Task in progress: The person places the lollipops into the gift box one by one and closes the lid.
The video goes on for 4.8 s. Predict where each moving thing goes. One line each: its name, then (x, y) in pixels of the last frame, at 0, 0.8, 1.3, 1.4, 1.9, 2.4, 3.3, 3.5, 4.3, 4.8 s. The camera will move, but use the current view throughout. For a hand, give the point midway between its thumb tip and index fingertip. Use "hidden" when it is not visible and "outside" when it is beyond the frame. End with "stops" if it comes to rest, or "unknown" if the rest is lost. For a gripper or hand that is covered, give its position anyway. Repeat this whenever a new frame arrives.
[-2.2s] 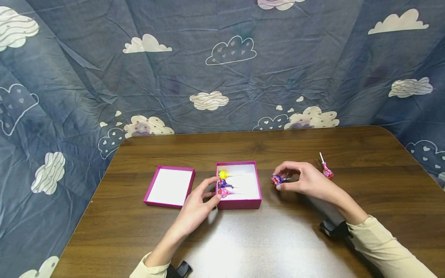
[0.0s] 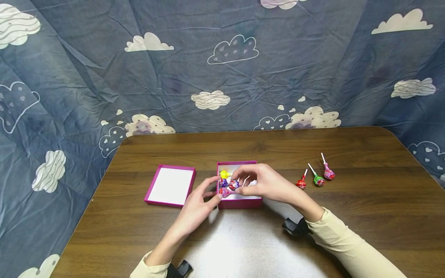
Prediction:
purple and red lollipop: (234, 185) (225, 193) stops
right hand: (241, 186) (235, 194) (234, 196) (235, 196) (234, 195) (234, 187) (284, 178) (295, 177) (302, 184) (303, 192)

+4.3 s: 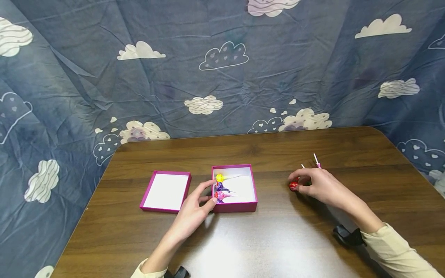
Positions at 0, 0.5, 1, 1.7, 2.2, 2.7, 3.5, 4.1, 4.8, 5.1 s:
red lollipop: (293, 186) (291, 190) (289, 188) (281, 185) (275, 182) (264, 178) (245, 174) (231, 178) (228, 179) (227, 181)
right hand: (296, 185) (296, 192) (290, 190) (283, 187) (279, 183) (268, 179) (251, 175) (237, 180) (234, 181) (234, 182)

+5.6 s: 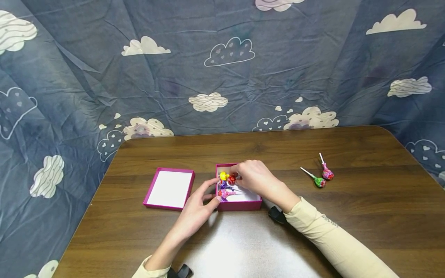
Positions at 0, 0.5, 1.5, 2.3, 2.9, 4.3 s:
right hand: (240, 179) (240, 177) (239, 177) (280, 178) (311, 180) (319, 190)

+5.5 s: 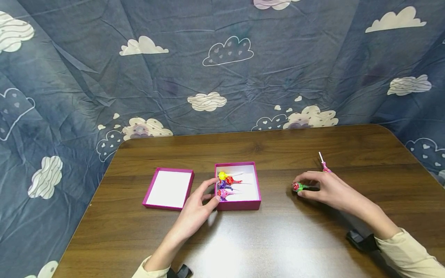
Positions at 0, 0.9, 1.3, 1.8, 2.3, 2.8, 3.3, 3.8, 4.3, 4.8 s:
green lollipop: (297, 187) (285, 179) (277, 176) (264, 174) (246, 172) (230, 182) (228, 184) (229, 186) stops
right hand: (301, 189) (290, 180) (282, 178) (269, 175) (251, 174) (237, 181) (235, 184) (235, 187) stops

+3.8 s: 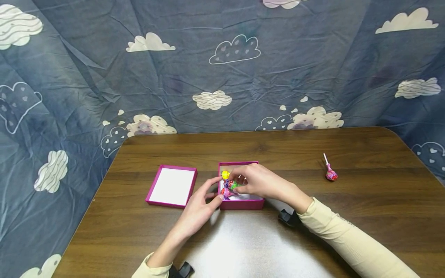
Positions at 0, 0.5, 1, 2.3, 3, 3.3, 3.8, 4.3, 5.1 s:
pink lollipop: (331, 175) (331, 175) (331, 175) (331, 175) (331, 175) (331, 175) (331, 175) (333, 179) (322, 184)
right hand: (238, 186) (240, 189) (238, 189) (250, 179) (288, 167) (308, 164) (332, 170) (333, 180) (323, 184)

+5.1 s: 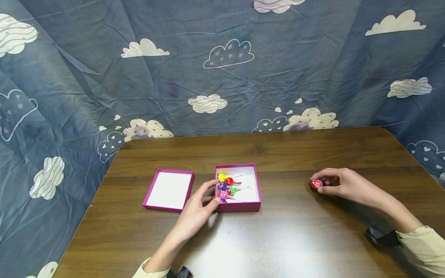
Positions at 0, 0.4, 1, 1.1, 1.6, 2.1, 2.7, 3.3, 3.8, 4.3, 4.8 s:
pink lollipop: (316, 184) (305, 184) (286, 178) (283, 178) (264, 171) (237, 181) (229, 196) stops
right hand: (319, 185) (308, 185) (290, 180) (287, 180) (269, 173) (242, 184) (237, 196) (236, 196) (239, 196) stops

